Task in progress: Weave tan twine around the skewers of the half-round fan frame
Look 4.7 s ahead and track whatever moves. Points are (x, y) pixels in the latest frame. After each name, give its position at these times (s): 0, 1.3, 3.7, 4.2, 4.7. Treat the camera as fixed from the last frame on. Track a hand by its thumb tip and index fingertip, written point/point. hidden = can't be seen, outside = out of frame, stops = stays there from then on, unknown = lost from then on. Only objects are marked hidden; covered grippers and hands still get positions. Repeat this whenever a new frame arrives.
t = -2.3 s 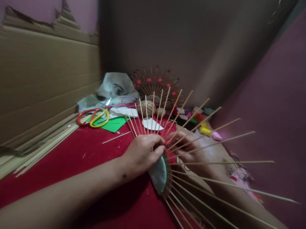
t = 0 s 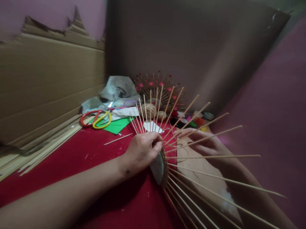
half-round fan frame with skewers: (159, 165) (159, 166) (170, 162) (169, 164) (172, 165)
tan twine strand: (176, 141) (171, 149) hidden hidden (175, 143)
left hand: (159, 143)/(161, 144) (160, 145)/(164, 145) (162, 151)/(169, 143) (165, 152)/(171, 146) (162, 152)/(175, 136)
right hand: (186, 145)/(178, 139) (174, 155)/(168, 152) unknown

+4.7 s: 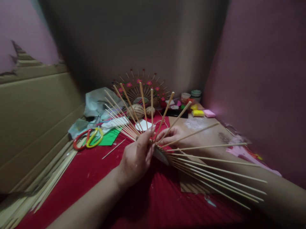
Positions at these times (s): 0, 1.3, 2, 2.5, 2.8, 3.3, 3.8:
half-round fan frame with skewers: (160, 155) (157, 146) (155, 152) stops
tan twine strand: (159, 135) (169, 116) (167, 115) (167, 117) (168, 114) (177, 105) (176, 127)
left hand: (152, 147)/(151, 130) (151, 134)/(155, 112) (149, 139)/(152, 121) stops
right hand: (158, 144)/(156, 144) (177, 110)/(180, 112) (175, 103)/(178, 104) (174, 106)/(177, 107) (176, 102)/(181, 105) (191, 102)/(199, 108) (190, 125)/(191, 124)

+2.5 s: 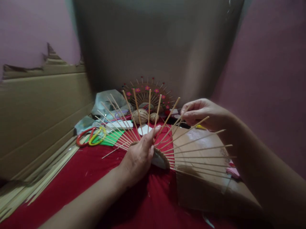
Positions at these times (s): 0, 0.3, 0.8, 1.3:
tan twine strand: (173, 126) (175, 123) (185, 116) (180, 136)
right hand: (182, 116)/(184, 117) (184, 113)/(188, 116) (200, 116)/(206, 122) (194, 136)/(194, 135)

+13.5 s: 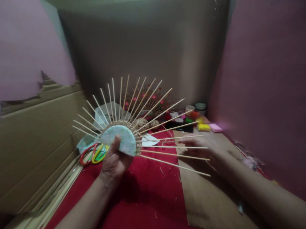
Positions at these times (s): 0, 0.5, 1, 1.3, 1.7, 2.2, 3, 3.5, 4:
half-round fan frame with skewers: (120, 135) (130, 140) (136, 143) (137, 143) (138, 144) (138, 144) (135, 143) (132, 140) (127, 138)
tan twine strand: hidden hidden (162, 155) (162, 161) (162, 161) (165, 155) (164, 153) (164, 143) (168, 137)
left hand: (119, 138)/(121, 130) (129, 142)/(132, 137) (137, 146)/(143, 151) (143, 148)/(145, 150) (144, 148)/(144, 150) (145, 147)/(147, 152) (141, 146)/(141, 151) (139, 145)/(137, 148) (135, 142)/(133, 146)

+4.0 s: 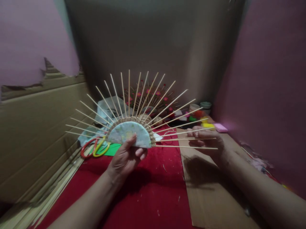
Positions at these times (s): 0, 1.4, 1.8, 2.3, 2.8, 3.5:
half-round fan frame with skewers: (130, 132) (121, 129) (128, 132) (130, 134) (135, 135) (137, 137)
tan twine strand: (172, 134) (167, 140) (165, 145) (165, 143) (168, 151) (167, 151)
left hand: (138, 136)/(135, 140) (129, 136)/(132, 139) (134, 139)/(138, 141) (137, 140)/(139, 144) (142, 141)/(145, 142) (146, 142)/(146, 144)
right hand: (195, 136)/(197, 135) (180, 144)/(181, 144) (171, 154)/(162, 144) (174, 149)/(179, 153) (169, 151)/(165, 152) (167, 155)/(166, 151)

